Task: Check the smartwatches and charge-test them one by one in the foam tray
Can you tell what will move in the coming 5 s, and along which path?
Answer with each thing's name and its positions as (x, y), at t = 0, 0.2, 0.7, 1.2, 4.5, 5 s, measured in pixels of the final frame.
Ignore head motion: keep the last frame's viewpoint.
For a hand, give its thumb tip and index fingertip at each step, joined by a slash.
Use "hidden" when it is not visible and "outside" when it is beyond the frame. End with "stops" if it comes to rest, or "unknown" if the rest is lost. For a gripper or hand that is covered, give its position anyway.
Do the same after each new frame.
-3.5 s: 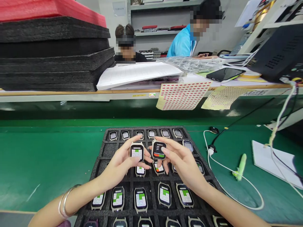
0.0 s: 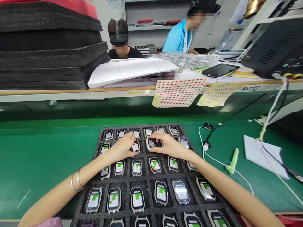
silver smartwatch: (135, 147) (137, 137) (130, 137) (130, 140) hidden (136, 154)
silver smartwatch: (151, 143) (153, 137) (150, 133) (153, 132) (154, 143) (157, 147)
left hand: (137, 152)/(138, 144) (140, 143)/(139, 133) (133, 147)/(133, 131) (133, 149)/(136, 130) unknown
right hand: (150, 150)/(147, 138) (156, 144)/(148, 131) (153, 136)/(148, 126) (153, 140)/(151, 123) (153, 149)/(151, 132) (155, 145)/(151, 135)

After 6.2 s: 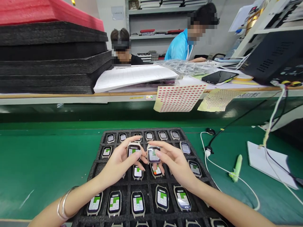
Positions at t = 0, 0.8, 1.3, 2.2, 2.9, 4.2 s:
silver smartwatch: (134, 151) (133, 149) (140, 150) hidden (138, 156) (138, 156)
silver smartwatch: hidden hidden hidden (169, 153) (161, 147) (140, 141)
silver smartwatch: (185, 148) (185, 148) (185, 148) (189, 153) (195, 143) (169, 140)
left hand: (141, 151)/(143, 136) (144, 158)/(137, 130) (143, 156)/(145, 143) (169, 159)/(168, 149) (165, 153)/(162, 144) (144, 138)/(147, 132)
right hand: (155, 151)/(148, 143) (151, 159)/(146, 137) (152, 156)/(147, 144) (186, 158)/(184, 150) (189, 147)/(180, 136) (169, 138)/(161, 133)

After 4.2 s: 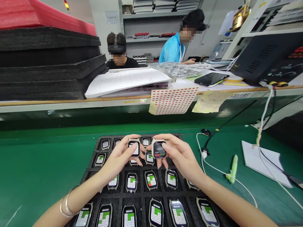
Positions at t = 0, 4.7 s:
silver smartwatch: (159, 149) (149, 160)
right hand: (162, 144)/(155, 138) (153, 165)/(145, 139)

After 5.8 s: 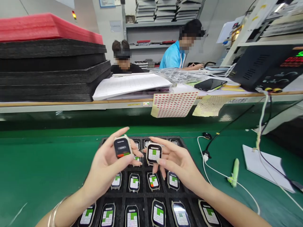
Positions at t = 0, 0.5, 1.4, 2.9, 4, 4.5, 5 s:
silver smartwatch: (123, 148) (130, 148) (130, 150) (165, 163) (169, 161) stops
silver smartwatch: (154, 153) (158, 149) (157, 152) (184, 161) stops
silver smartwatch: hidden hidden hidden (165, 146) (163, 145) (136, 136) (134, 140)
silver smartwatch: (174, 143) (174, 143) (174, 143) (174, 143) (176, 134) (157, 136) (156, 140)
left hand: (132, 153)/(126, 128) (134, 147)/(137, 131) (138, 152)/(137, 132) (167, 171)/(172, 156) (166, 150)/(164, 144) (141, 143)/(139, 131) (140, 149)/(141, 134)
right hand: (157, 159)/(150, 137) (159, 154)/(153, 134) (160, 147)/(152, 139) (186, 167)/(181, 155) (176, 138)/(169, 130) (160, 141)/(154, 130) (154, 149)/(153, 133)

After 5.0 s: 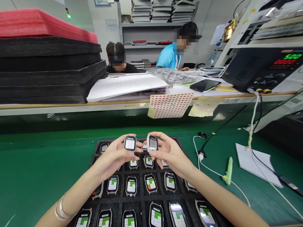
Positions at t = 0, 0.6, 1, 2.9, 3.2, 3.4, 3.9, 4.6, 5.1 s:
silver smartwatch: (130, 143) (135, 153) (134, 153) hidden hidden hidden (109, 156) (133, 156) (130, 154)
silver smartwatch: (152, 143) (158, 147) (158, 149) hidden hidden hidden (154, 143) (158, 150) (155, 150)
left hand: (137, 153)/(137, 136) (136, 152)/(141, 141) (138, 151)/(140, 144) unknown
right hand: (151, 152)/(150, 135) (159, 140)/(154, 137) (160, 145)/(153, 138) unknown

